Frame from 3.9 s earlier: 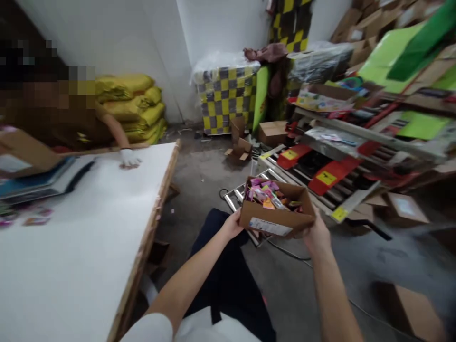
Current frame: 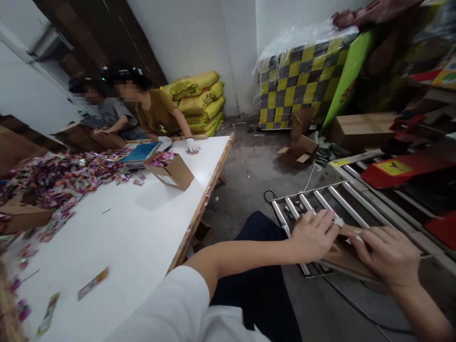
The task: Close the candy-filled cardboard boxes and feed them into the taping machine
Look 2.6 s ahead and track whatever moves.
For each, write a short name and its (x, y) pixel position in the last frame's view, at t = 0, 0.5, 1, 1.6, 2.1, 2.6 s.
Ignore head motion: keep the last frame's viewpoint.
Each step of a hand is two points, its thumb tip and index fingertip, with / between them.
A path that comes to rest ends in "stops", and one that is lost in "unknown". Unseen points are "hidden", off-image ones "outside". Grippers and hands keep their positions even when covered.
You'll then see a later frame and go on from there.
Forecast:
small cardboard box of candy: (343, 251) (343, 247) (329, 248) (329, 244) (326, 230) (405, 200)
left hand: (336, 240)/(338, 220) (339, 251)/(332, 231) (321, 252)/(333, 237) (324, 248)/(334, 238) (307, 213)/(311, 211) (224, 189)/(227, 188)
right hand: (347, 228)/(359, 239) (356, 249)/(374, 230) (342, 227)/(336, 210) (333, 229)/(336, 210) (299, 250)/(312, 222) (381, 182)/(404, 174)

